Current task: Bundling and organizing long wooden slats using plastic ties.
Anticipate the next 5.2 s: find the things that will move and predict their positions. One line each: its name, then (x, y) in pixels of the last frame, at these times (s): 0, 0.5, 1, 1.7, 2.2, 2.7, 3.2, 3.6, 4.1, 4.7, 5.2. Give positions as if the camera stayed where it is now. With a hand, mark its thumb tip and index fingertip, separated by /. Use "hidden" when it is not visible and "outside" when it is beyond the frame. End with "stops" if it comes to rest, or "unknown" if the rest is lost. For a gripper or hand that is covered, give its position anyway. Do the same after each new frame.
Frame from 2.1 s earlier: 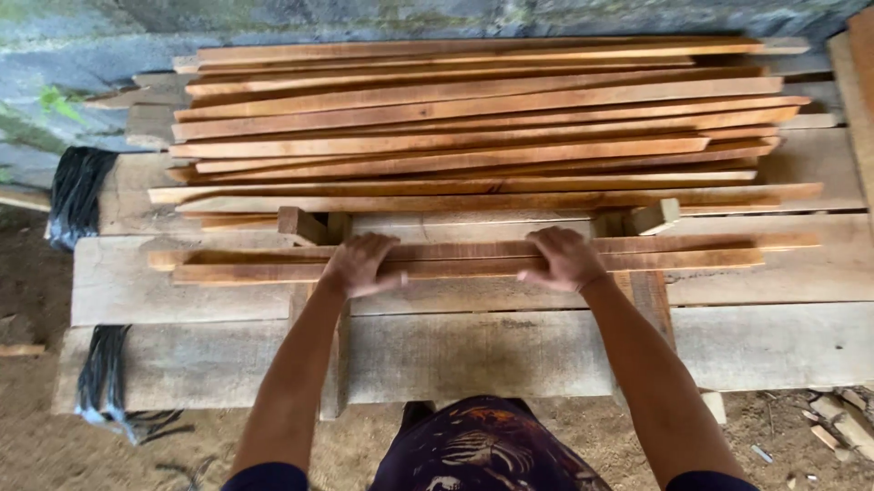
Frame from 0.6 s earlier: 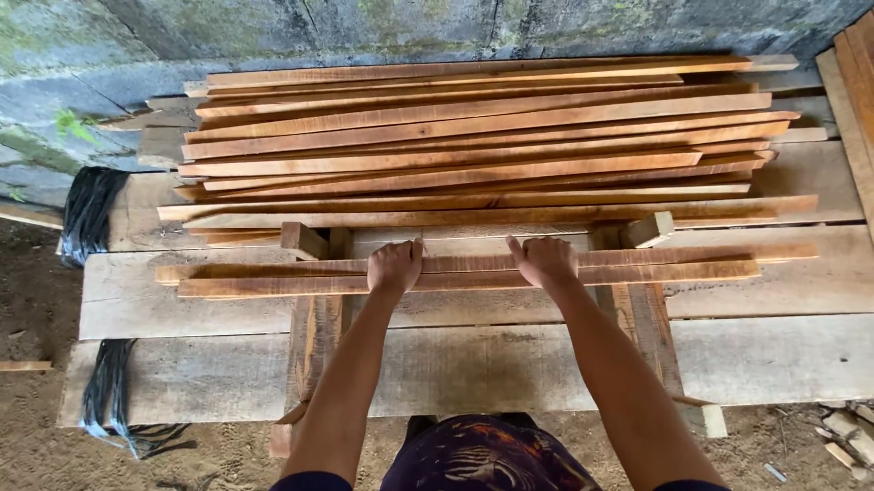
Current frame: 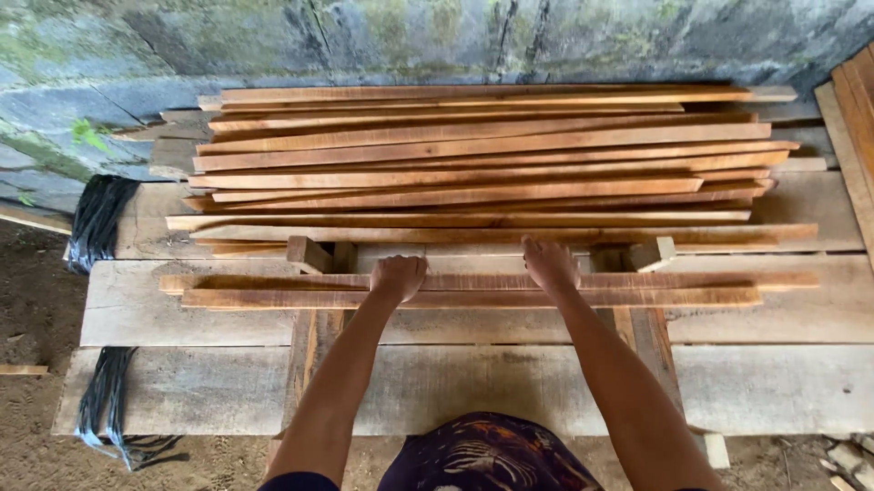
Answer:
long pale wooden slat: (477, 130) (477, 130) (468, 129) (481, 149) (471, 208) (455, 300) (464, 300) (464, 294) (465, 289) (470, 303) (462, 244)
left hand: (424, 260)/(413, 278) (400, 183)/(390, 175) (398, 156)/(387, 133) (381, 170)/(374, 152) (375, 221)/(354, 191) (380, 309)/(371, 287) (376, 311)/(377, 291) (369, 299)/(372, 293) (370, 297)/(371, 289) (362, 304)/(364, 298) (335, 252)/(334, 245)
right hand: (523, 242)/(527, 259) (529, 183)/(531, 174) (518, 149)/(532, 119) (552, 157)/(560, 138) (549, 213)/(560, 196) (530, 308)/(534, 286) (531, 304)/(533, 290) (534, 298)/(537, 295) (536, 296)/(548, 290) (555, 302)/(555, 301) (580, 247)/(583, 243)

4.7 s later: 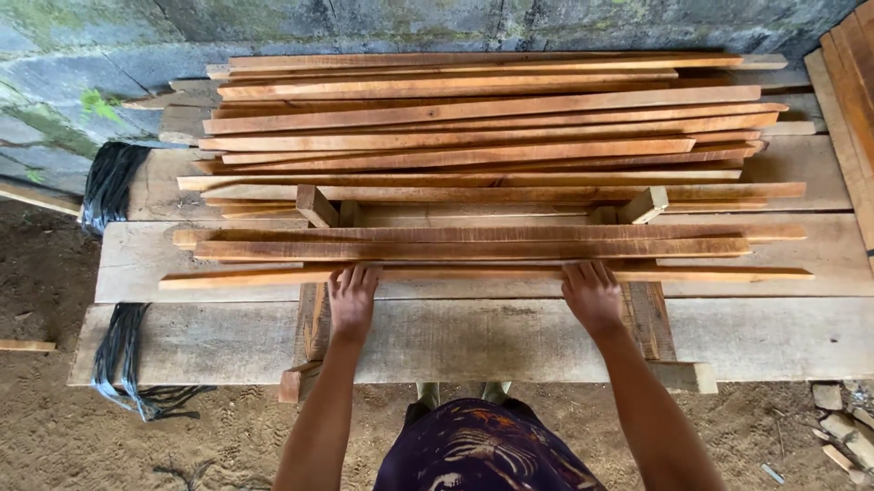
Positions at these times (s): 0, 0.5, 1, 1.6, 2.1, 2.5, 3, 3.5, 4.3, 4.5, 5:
long pale wooden slat: (483, 273) (478, 207) (470, 122) (458, 133) stops
orange wooden slat: (459, 154) (459, 154) (459, 154) (459, 154) (461, 166) (480, 161) (478, 148) (500, 227) (482, 290) (484, 279) (480, 281)
left hand: (377, 274)/(379, 268) (356, 212)/(355, 204) (350, 129)/(335, 101) (396, 187)/(387, 165) (400, 198)/(388, 180) (383, 190)/(372, 175) (401, 163)/(390, 139) (411, 237)/(392, 196) (402, 300)/(399, 280) (387, 293)/(386, 281) (388, 294)/(386, 280)
right hand: (567, 271)/(566, 270) (593, 211)/(595, 207) (578, 128)/(599, 106) (534, 179)/(537, 155) (523, 187)/(530, 170) (526, 177)/(540, 160) (563, 178)/(594, 153) (559, 242)/(586, 218) (541, 303)/(551, 284) (546, 291)/(557, 285) (543, 289)/(555, 281)

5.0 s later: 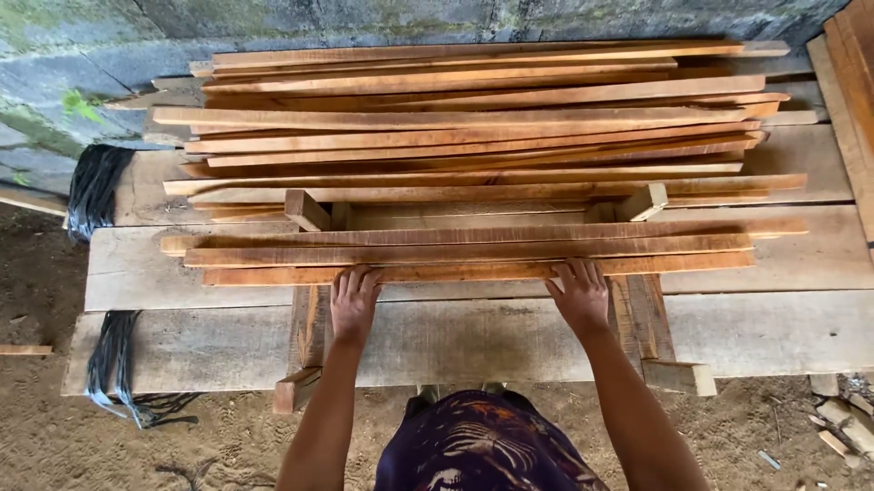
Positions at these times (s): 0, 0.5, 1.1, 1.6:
brown wooden slat: (467, 252) (467, 252) (467, 253) (459, 269)
left hand: (383, 286)/(381, 272) (380, 273)/(371, 262) (376, 266)/(369, 245) (371, 281)/(360, 254)
right hand: (542, 277)/(555, 269) (548, 267)/(561, 256) (545, 261)/(551, 234) (549, 275)/(560, 242)

